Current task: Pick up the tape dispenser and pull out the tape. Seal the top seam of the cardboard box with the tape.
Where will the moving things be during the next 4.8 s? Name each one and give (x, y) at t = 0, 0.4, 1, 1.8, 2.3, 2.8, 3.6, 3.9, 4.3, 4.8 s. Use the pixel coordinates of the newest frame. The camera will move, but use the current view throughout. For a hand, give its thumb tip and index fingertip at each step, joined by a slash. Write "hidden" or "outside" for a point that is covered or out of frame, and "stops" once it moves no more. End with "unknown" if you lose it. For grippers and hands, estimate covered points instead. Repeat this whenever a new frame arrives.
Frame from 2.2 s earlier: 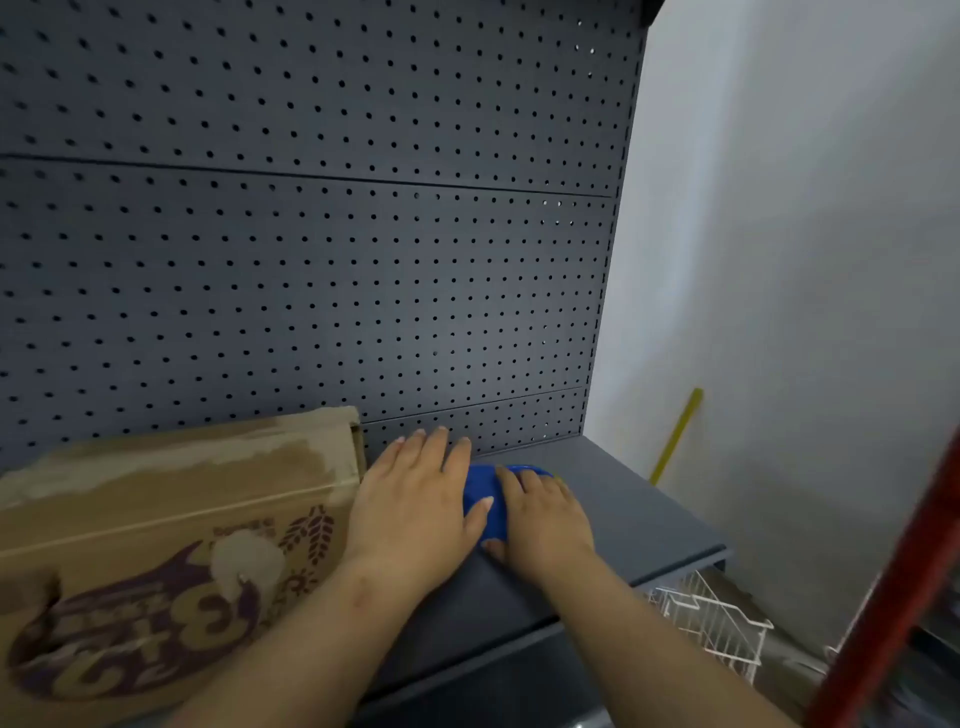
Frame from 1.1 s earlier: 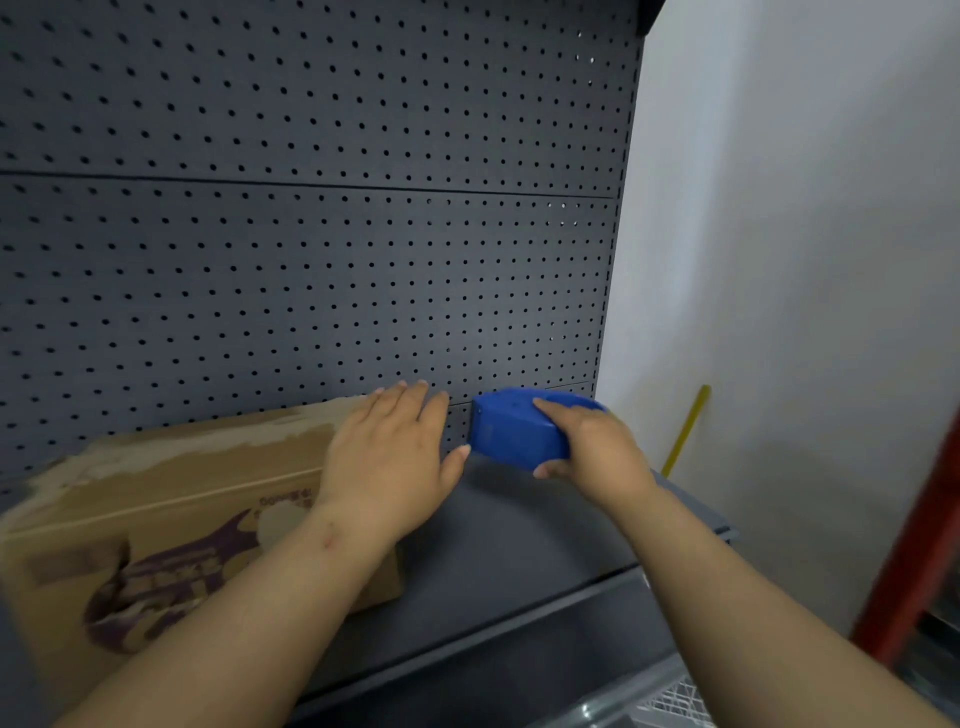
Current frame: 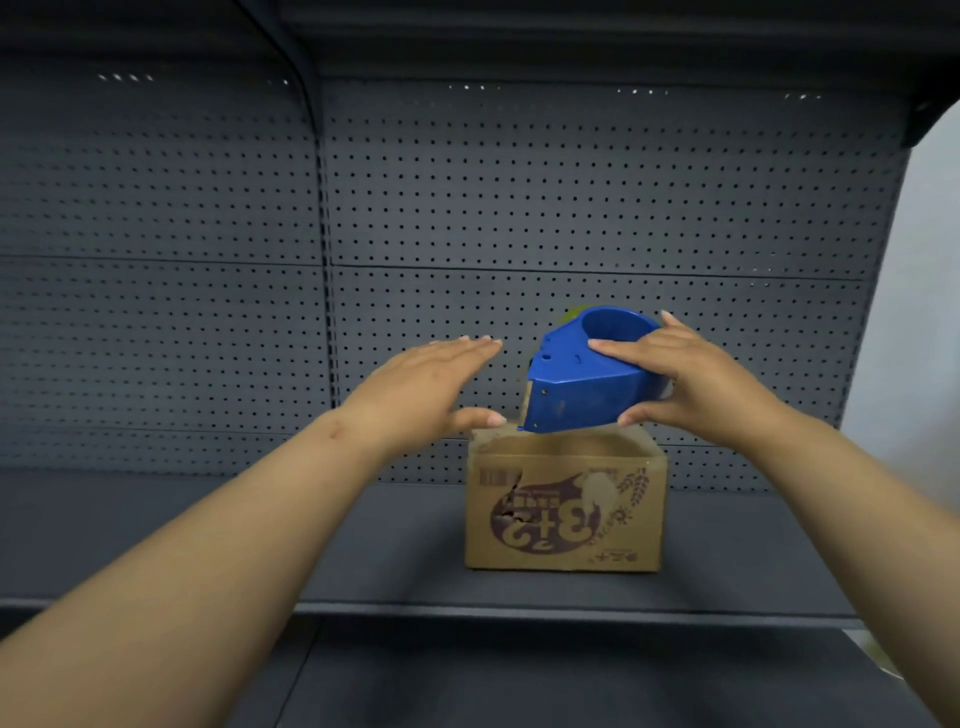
blue tape dispenser: (594, 372) (576, 346) (619, 332) (631, 348) (609, 345) (576, 358) (596, 364) (620, 366) (621, 368) (602, 390)
left hand: (508, 417)/(506, 328) (502, 385)/(509, 303) (555, 348)/(565, 322) (577, 348)/(567, 349) (542, 346)/(546, 338) (508, 351)/(509, 355) (508, 363)/(505, 370) (487, 362)/(481, 370) (491, 376)/(473, 383) (486, 414)/(478, 424)
right hand: (616, 424)/(587, 338) (601, 398)/(575, 313) (641, 377)/(612, 304) (646, 384)/(631, 314) (621, 371)/(602, 312) (593, 400)/(570, 322) (628, 394)/(591, 330) (645, 396)/(613, 332) (648, 392)/(613, 331) (629, 405)/(587, 356)

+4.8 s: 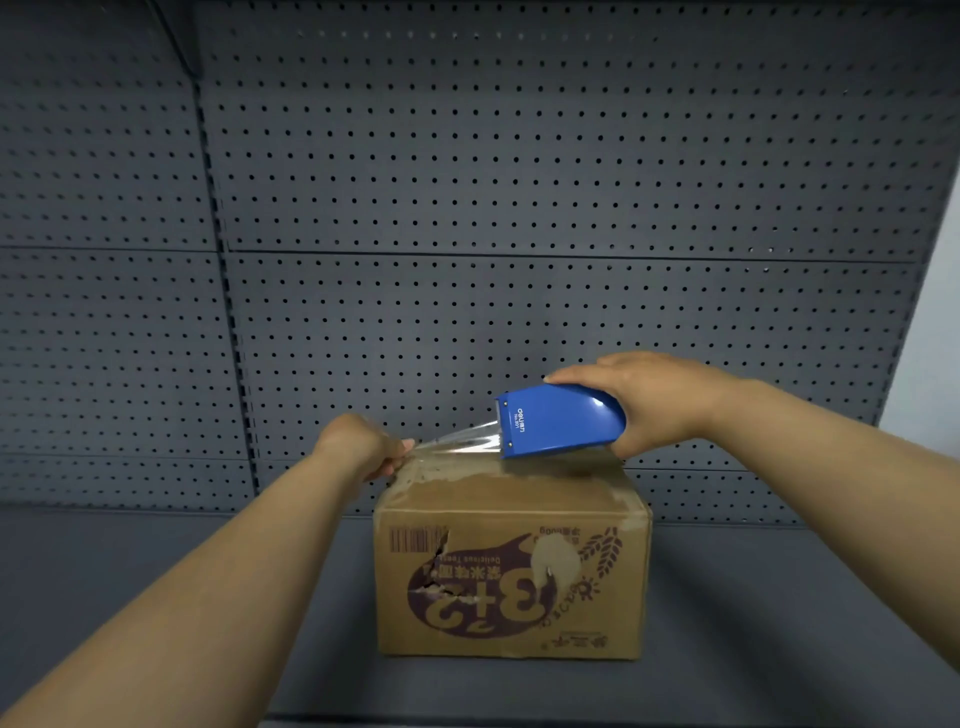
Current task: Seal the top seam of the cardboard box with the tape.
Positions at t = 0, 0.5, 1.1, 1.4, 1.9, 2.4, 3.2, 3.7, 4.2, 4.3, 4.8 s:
blue tape dispenser: (561, 420) (552, 433) (548, 436) (549, 437) (549, 437) (546, 443) (572, 439) (615, 439) (636, 444) stops
left hand: (415, 447)/(398, 464) (407, 468)/(396, 475) (417, 467)/(378, 494) (409, 464)/(399, 493) (377, 402)/(380, 425) (486, 464)/(469, 443) (482, 469)/(468, 446) (478, 469)/(463, 447) (494, 468)/(478, 444) (505, 461)/(478, 442) (574, 471)/(558, 442)
right hand: (598, 442)/(542, 373) (587, 451)/(531, 384) (583, 455)/(527, 385) (582, 461)/(527, 389) (582, 459)/(528, 387) (585, 459)/(521, 394) (629, 453)/(548, 396) (675, 455)/(590, 398) (695, 461)/(609, 402) stops

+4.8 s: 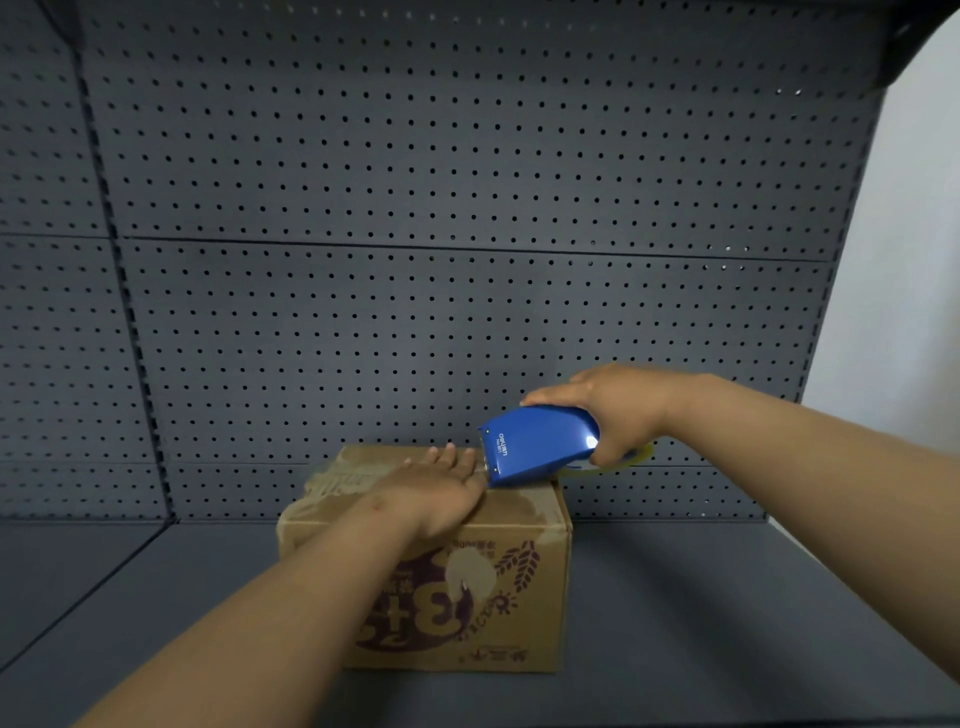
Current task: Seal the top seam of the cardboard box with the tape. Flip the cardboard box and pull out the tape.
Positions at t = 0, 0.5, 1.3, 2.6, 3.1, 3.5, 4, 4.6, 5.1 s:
blue tape dispenser: (545, 443) (569, 446) (644, 462) (680, 501) (613, 395) (587, 395) (546, 380) (423, 417) (272, 438)
brown cardboard box with purple print: (427, 560) (427, 560) (427, 560) (427, 560) (427, 560) (426, 557) (421, 576) (318, 569) (312, 577)
left hand: (481, 471)/(473, 441) (478, 477)/(473, 453) (486, 473)/(481, 445) (557, 479)/(544, 459) (597, 483)/(549, 446) (589, 498)/(566, 477) (467, 542)/(501, 484) (281, 531)/(299, 473) (185, 372)/(263, 396)
right hand: (595, 453)/(519, 395) (627, 458)/(541, 408) (697, 487)/(618, 430) (710, 506)/(646, 455) (640, 420)/(611, 344) (611, 424)/(588, 344) (565, 418)/(556, 327) (455, 461)/(428, 357) (344, 483)/(234, 361)

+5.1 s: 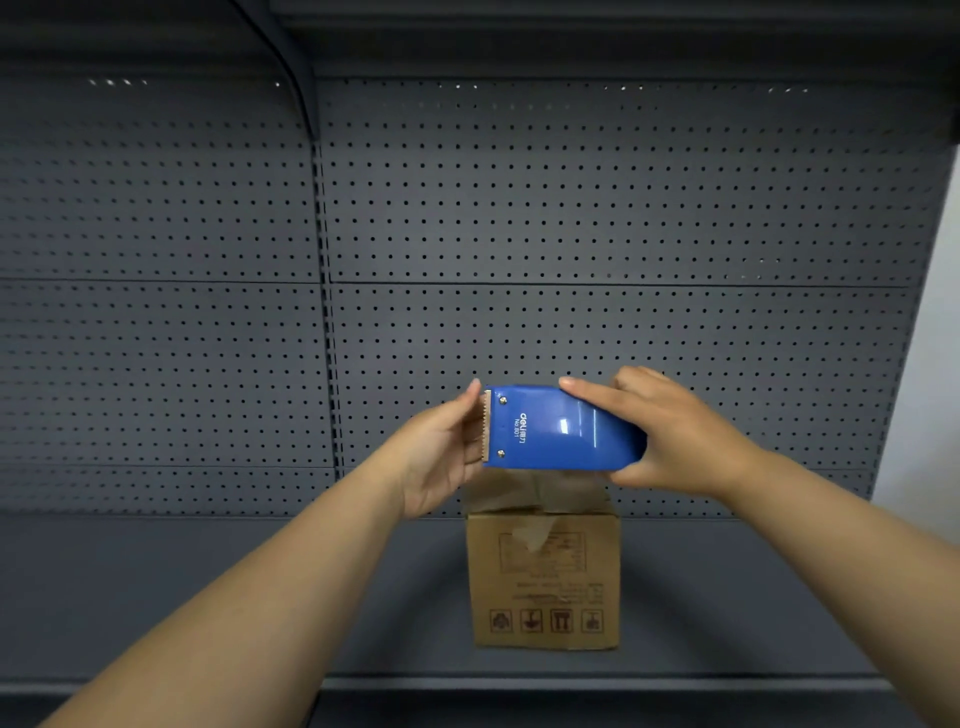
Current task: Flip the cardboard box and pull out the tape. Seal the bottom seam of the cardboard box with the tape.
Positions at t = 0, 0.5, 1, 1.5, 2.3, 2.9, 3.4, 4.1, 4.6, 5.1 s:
blue tape dispenser: (564, 428) (554, 415) (553, 419) (639, 444) (679, 473) (668, 475) (668, 482) (676, 485) (687, 489) (683, 495)
left hand: (482, 383)/(515, 402) (472, 399)/(485, 400) (460, 396)/(467, 414) (409, 419)/(414, 434) (474, 476)/(473, 493) (469, 490)/(468, 515) (469, 510)/(467, 518) (461, 492)/(467, 470) (603, 522)/(579, 472) (599, 535)/(577, 482)
right hand: (601, 462)/(559, 372) (589, 454)/(548, 357) (595, 458)/(548, 363) (682, 488)/(636, 381) (709, 508)/(668, 415) (699, 506)/(651, 422) (702, 512)/(657, 429) (705, 521)/(662, 433) (713, 526)/(673, 436) (711, 532)/(666, 439)

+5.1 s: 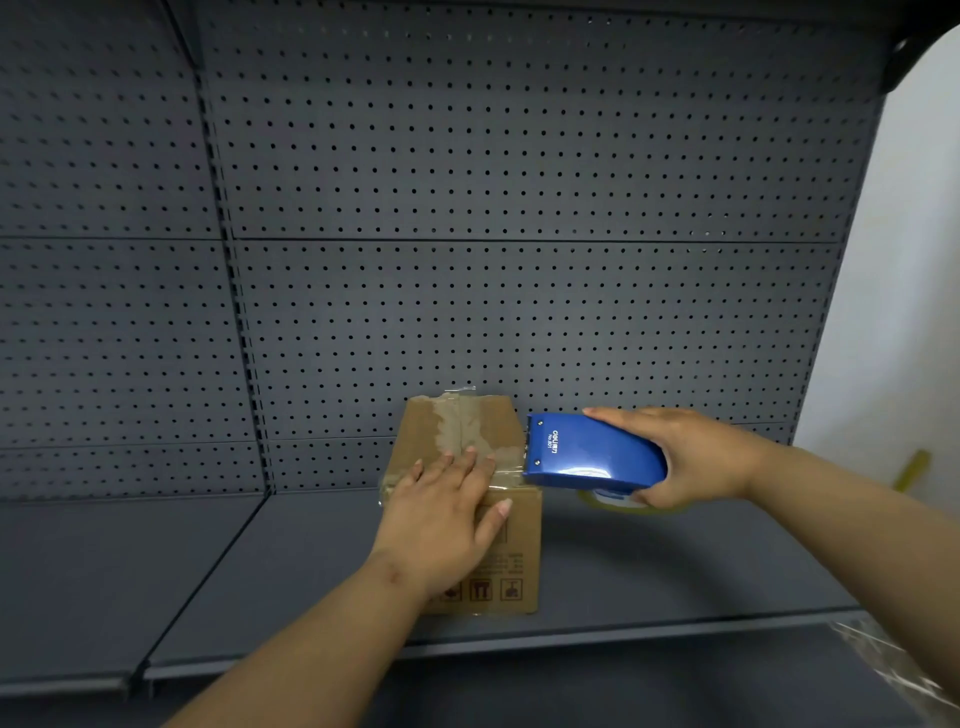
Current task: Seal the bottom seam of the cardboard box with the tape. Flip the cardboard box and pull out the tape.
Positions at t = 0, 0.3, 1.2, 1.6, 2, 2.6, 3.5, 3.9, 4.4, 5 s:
blue tape dispenser: (595, 455) (642, 466) (636, 482) (612, 480) (609, 482) (622, 375) (561, 344) (550, 349) (526, 356) (508, 385)
brown cardboard box with purple print: (463, 507) (463, 507) (463, 507) (463, 507) (463, 507) (458, 513) (470, 516) (465, 486) (470, 502) (470, 502)
left hand: (506, 500)/(495, 447) (507, 500)/(496, 450) (554, 444)/(504, 448) (544, 461)/(527, 433) (545, 461)/(531, 436) (539, 484)/(535, 442) (436, 408)/(390, 421) (452, 413)/(412, 403) (408, 288)/(466, 316) (422, 378)/(425, 394)
right hand: (621, 491)/(581, 400) (661, 507)/(624, 414) (656, 504)/(610, 424) (646, 495)/(577, 429) (643, 494)/(580, 436) (638, 403)/(628, 327) (569, 371)/(570, 299) (565, 383)/(549, 307) (555, 392)/(521, 304) (551, 424)/(502, 333)

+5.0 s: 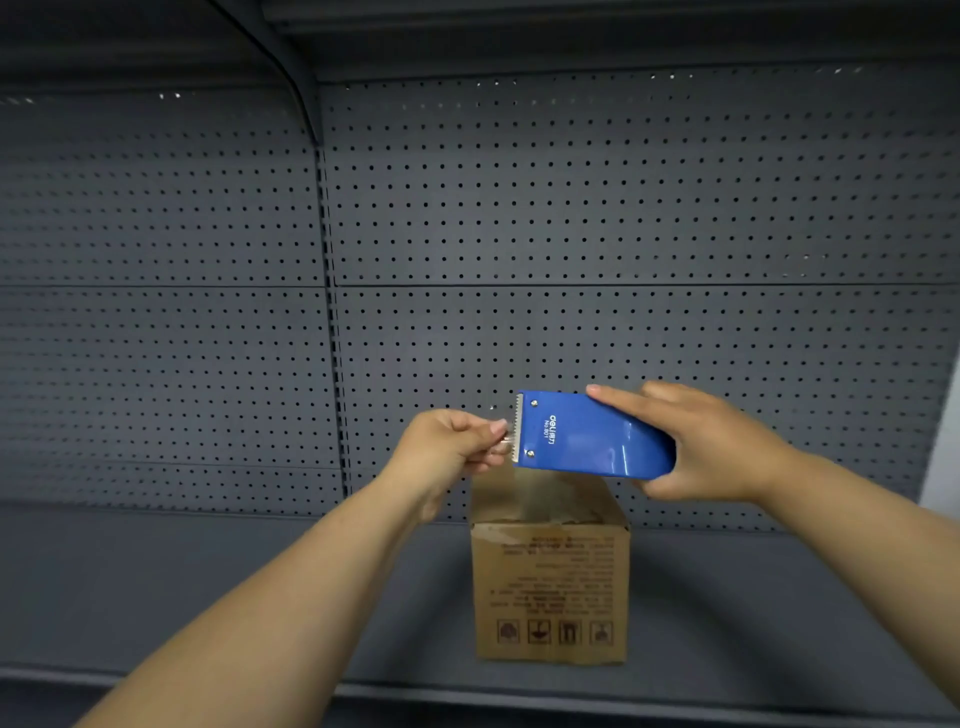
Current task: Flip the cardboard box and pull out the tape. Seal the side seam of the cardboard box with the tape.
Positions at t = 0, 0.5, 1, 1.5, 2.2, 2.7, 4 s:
blue tape dispenser: (594, 435) (692, 486) (686, 483) (683, 495) (686, 501) (684, 506) (750, 523)
left hand: (505, 423)/(508, 439) (460, 483)/(458, 501) (483, 500)/(474, 522) (485, 515)/(469, 532) (483, 512)/(469, 539) (456, 510)/(451, 566) (579, 529)/(577, 479)
right hand: (638, 477)/(590, 384) (730, 530)/(682, 430) (718, 518)/(669, 427) (708, 538)/(668, 442) (704, 543)/(669, 442) (700, 547)/(662, 445) (773, 571)/(727, 465)

